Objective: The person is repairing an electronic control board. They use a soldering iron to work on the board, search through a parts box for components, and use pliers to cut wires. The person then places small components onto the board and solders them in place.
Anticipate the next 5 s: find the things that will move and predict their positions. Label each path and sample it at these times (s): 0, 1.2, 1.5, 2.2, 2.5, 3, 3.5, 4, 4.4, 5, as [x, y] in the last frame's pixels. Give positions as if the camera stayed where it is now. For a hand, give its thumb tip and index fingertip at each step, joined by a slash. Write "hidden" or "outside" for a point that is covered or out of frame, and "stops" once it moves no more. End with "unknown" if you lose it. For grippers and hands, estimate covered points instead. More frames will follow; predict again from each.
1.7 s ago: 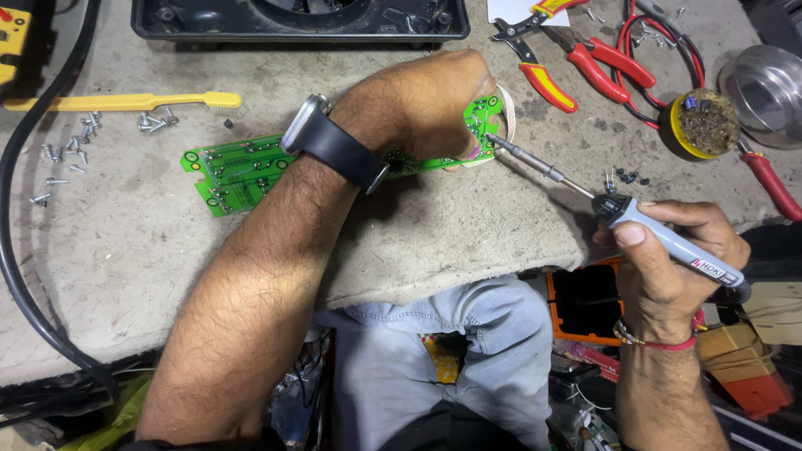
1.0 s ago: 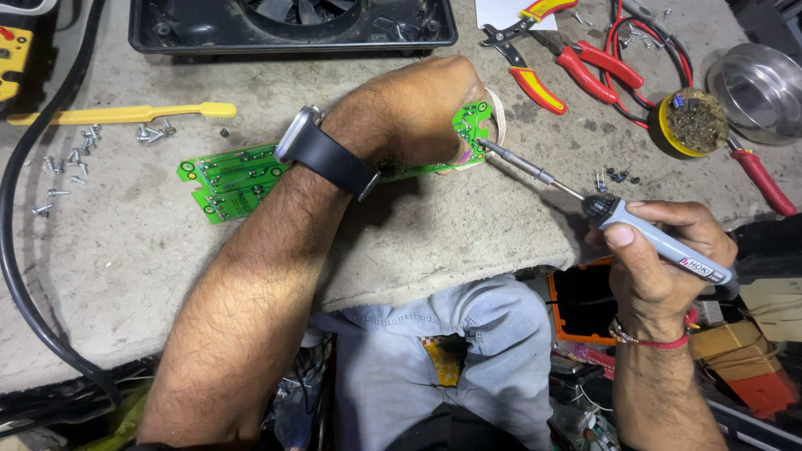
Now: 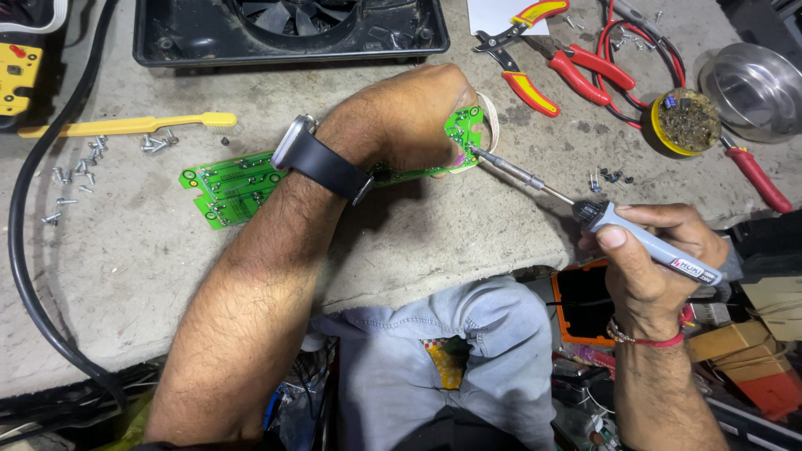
green and yellow circuit board: [263, 183] [250, 187] [243, 194] [465, 178] [451, 193] [388, 208] stops
grey soldering iron: [606, 219] [689, 235] [746, 254] [789, 290] [742, 259] stops
left hand: [446, 158]/[453, 138] [444, 161]/[449, 140] [437, 157]/[449, 126] [447, 207]/[452, 196] [439, 222]/[430, 188] [243, 122]/[236, 167] [201, 148]/[219, 188] [227, 154]/[257, 182] [239, 156]/[263, 180] [249, 152]/[266, 177]
right hand: [612, 228]/[621, 222] [696, 246]/[691, 243] [747, 267]/[747, 259] [797, 282]/[791, 290] [697, 255]/[689, 260] [698, 213]/[710, 204] [624, 197]/[631, 182] [646, 168]/[656, 167] [672, 154]/[665, 144] [655, 144]/[647, 138]

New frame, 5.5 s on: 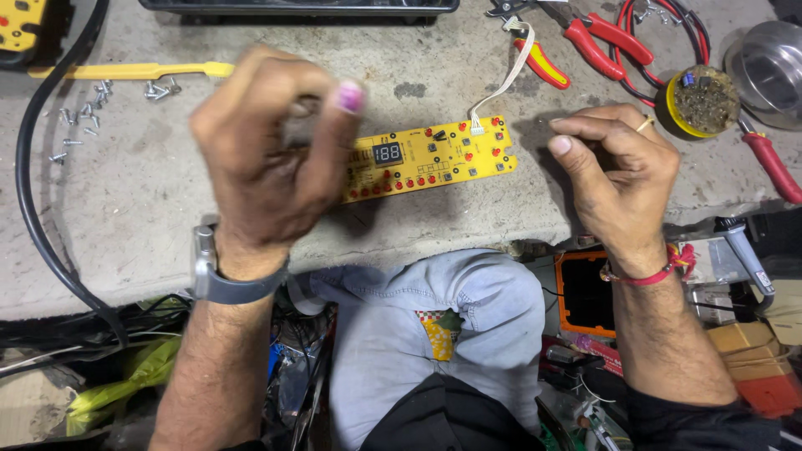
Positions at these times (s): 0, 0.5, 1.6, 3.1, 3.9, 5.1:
green and yellow circuit board: [378, 165] [352, 169] [401, 144] [407, 116] stops
grey soldering iron: [739, 244] [739, 244] [799, 306] [649, 199] [632, 194] [633, 189]
left hand: [353, 87]/[337, 96] [482, 183]/[487, 172] [511, 127]/[502, 138] [503, 76]/[495, 89] [493, 74]/[485, 89] [501, 73]/[488, 90]
right hand: [553, 140]/[560, 132] [603, 118]/[612, 115] outside [654, 216]/[670, 204] [628, 208]/[651, 195] [629, 208]/[654, 189]

